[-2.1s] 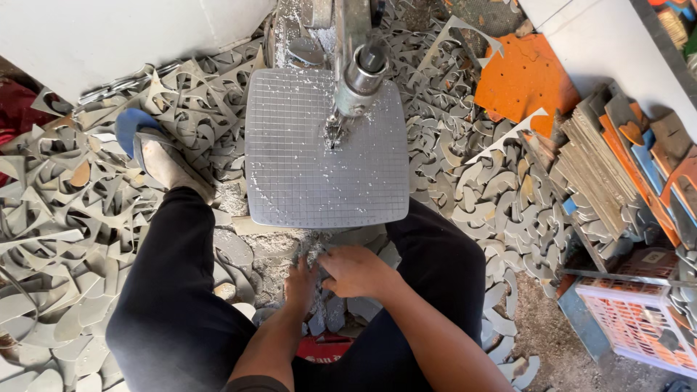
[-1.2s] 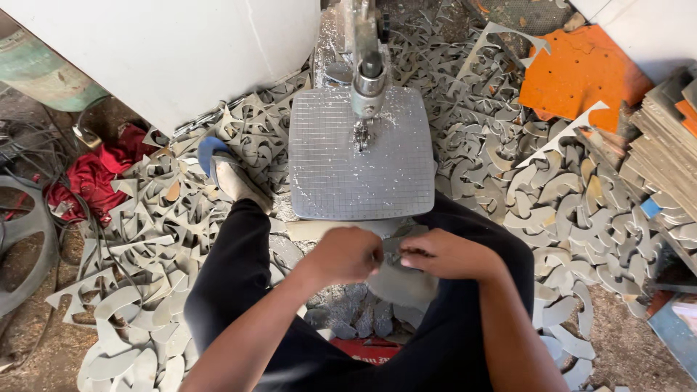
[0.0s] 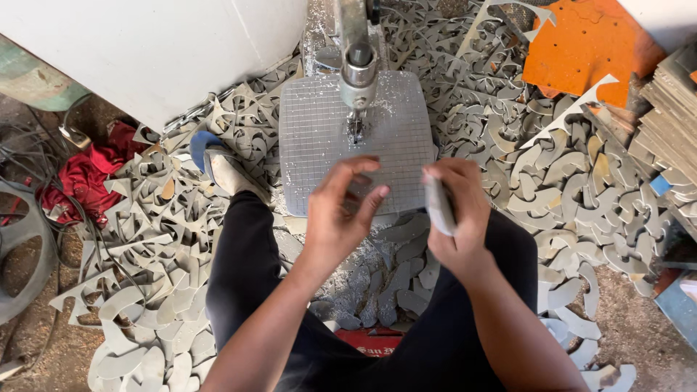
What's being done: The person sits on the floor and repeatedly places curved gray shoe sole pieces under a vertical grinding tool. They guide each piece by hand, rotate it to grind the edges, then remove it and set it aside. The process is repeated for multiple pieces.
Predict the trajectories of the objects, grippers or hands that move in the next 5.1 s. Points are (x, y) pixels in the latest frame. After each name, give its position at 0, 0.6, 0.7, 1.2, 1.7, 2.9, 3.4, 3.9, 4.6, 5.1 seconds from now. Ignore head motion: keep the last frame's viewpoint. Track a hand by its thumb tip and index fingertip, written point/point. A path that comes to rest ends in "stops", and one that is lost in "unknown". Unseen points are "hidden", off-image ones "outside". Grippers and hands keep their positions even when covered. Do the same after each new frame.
curved gray sole piece: (439, 205) (373, 176) (371, 174) (369, 165) stops
left hand: (384, 189)/(376, 171) (349, 186)/(338, 164) (355, 191)/(341, 160) (356, 185)/(340, 153) (357, 182)/(341, 150) (353, 172)/(338, 144) (364, 176)/(337, 138) (362, 171)/(336, 131) (362, 167)/(338, 123) (362, 163)/(339, 117)
right hand: (426, 186)/(428, 162) (392, 203)/(394, 167) (390, 203)/(393, 168) (385, 193)/(390, 160) (385, 190)/(389, 156) (375, 187)/(393, 159) (372, 184)/(392, 157) (366, 183)/(390, 157) (387, 193)/(401, 161) (385, 187)/(405, 167)

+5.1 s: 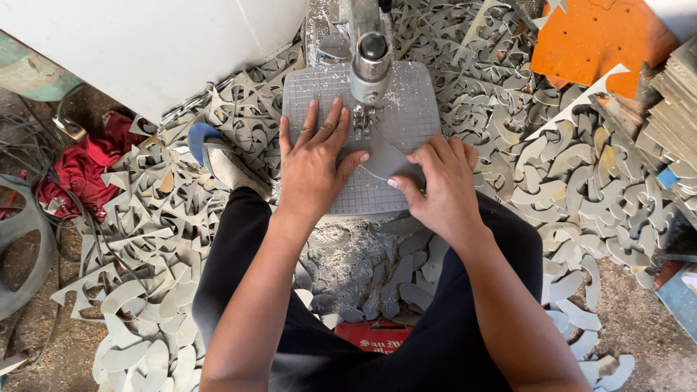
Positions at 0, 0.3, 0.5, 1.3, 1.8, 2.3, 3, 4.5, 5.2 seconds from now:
curved gray sole piece: (376, 156) (375, 155) (375, 154) (368, 148) (369, 152) (369, 152) (367, 148) (359, 143) (354, 130)
left hand: (368, 159)/(345, 110) (365, 156)/(347, 107) (365, 154)/(347, 103) (362, 147)/(327, 102) (371, 166)/(344, 121) (366, 163)/(347, 115) (358, 156)/(351, 110) (359, 177)/(345, 121) (346, 161)/(328, 106)
right hand: (392, 183)/(412, 163) (387, 181)/(409, 164) (384, 180)/(408, 163) (375, 178)/(399, 168) (383, 194)/(398, 168) (377, 199)/(386, 162) (357, 198)/(391, 132) (364, 187)/(388, 130) (371, 180)/(387, 133)

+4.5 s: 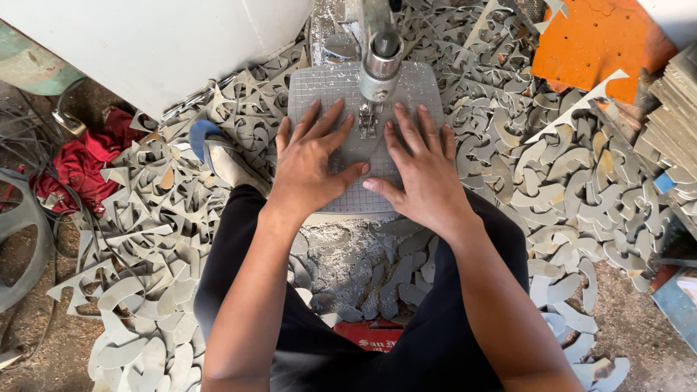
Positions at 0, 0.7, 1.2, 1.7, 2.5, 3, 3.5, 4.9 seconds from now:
curved gray sole piece: (363, 142) (359, 129) (359, 125) (357, 120) (357, 107) (341, 84) (314, 86) hidden
left hand: (363, 176)/(350, 120) (349, 160)/(333, 105) (343, 151)/(333, 111) (342, 143)/(331, 117) (344, 126)/(333, 98) (336, 114)/(312, 103) (272, 110)/(263, 110) (333, 239)/(332, 209)
right hand: (367, 186)/(392, 129) (375, 179)/(391, 133) (376, 180)/(389, 136) (376, 179)/(388, 138) (376, 180)/(387, 140) (403, 171)/(417, 173) (441, 146)/(462, 115) (423, 246)/(432, 247)

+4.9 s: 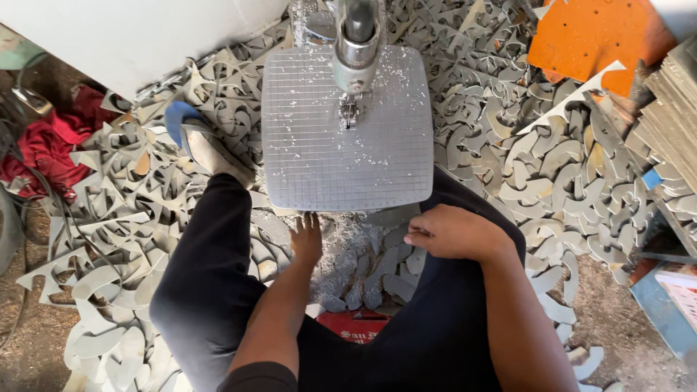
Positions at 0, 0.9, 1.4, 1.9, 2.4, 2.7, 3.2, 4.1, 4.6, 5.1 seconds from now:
curved gray sole piece: hidden (371, 280) (365, 174) (380, 161) (379, 173) (363, 167) (362, 157) (365, 153) (363, 150) (361, 149)
left hand: (318, 230)/(317, 199) (395, 262)/(386, 253) (334, 178)/(328, 156) (336, 172)/(333, 147) (374, 201)/(369, 188) (327, 174)/(319, 151) (351, 183)/(322, 142) (354, 173)/(323, 131) (348, 168)/(323, 122) (344, 164)/(323, 117)
right hand: (407, 241)/(416, 242) (396, 249)/(393, 227) (403, 156)/(401, 140) (418, 163)/(421, 141) (372, 199)/(376, 173) (378, 194)/(383, 156) (384, 187)/(390, 151) (382, 179)/(391, 144) (371, 179)/(387, 144) (365, 178)/(385, 142)

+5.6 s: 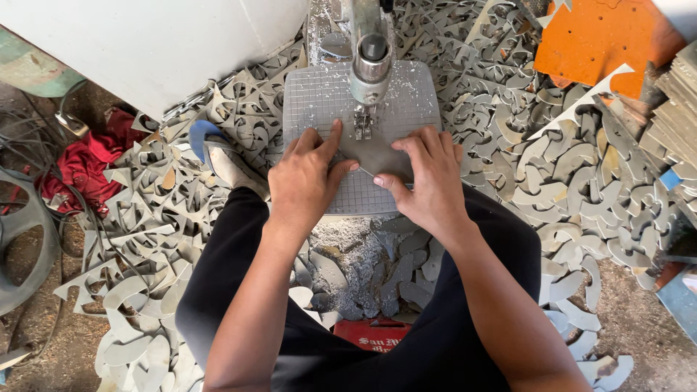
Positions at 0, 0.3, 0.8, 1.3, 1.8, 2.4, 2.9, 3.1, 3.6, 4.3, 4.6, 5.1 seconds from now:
left hand: (357, 169)/(338, 123) (355, 165)/(338, 117) (349, 157)/(330, 124) (365, 164)/(333, 127) (366, 160)/(333, 125) (363, 154)/(336, 116) (356, 146)/(339, 108) (357, 141)/(340, 105) (375, 164)/(339, 120) (371, 162)/(340, 114) (367, 159)/(342, 110) (379, 183)/(338, 125)
right hand: (377, 181)/(397, 148) (373, 180)/(395, 149) (367, 177)/(392, 147) (380, 187)/(398, 152) (387, 183)/(408, 162) (379, 181)/(403, 164) (370, 179)/(394, 166) (370, 179)/(392, 166) (387, 202)/(398, 162) (376, 204)/(399, 142) (368, 206)/(392, 121) (361, 203)/(387, 125)

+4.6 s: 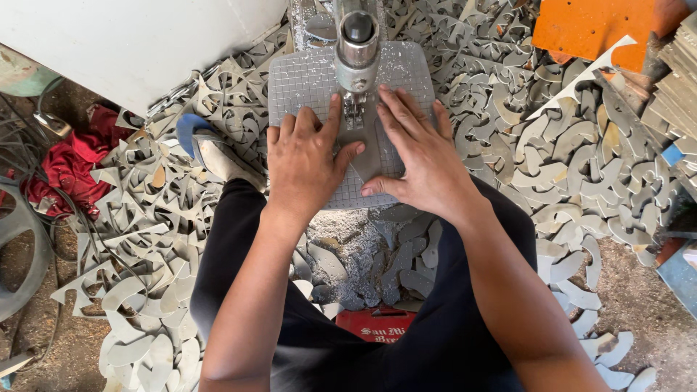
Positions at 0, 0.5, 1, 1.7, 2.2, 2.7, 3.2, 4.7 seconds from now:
curved gray sole piece: (362, 139) (356, 140) (357, 140) (354, 137) (351, 131) (352, 123) (352, 116) (357, 109)
left hand: (361, 149)/(333, 98) (374, 173)/(328, 115) (370, 167)/(331, 112) (360, 160)/(331, 109) (352, 159)/(323, 101) (346, 157)/(326, 95) (346, 152)/(331, 95) (334, 130)/(324, 95)
right hand: (364, 197)/(386, 107) (357, 195)/(381, 112) (370, 195)/(383, 112) (367, 192)/(383, 112) (367, 183)/(384, 112) (370, 179)/(385, 113) (370, 174)/(387, 112) (382, 172)/(387, 125)

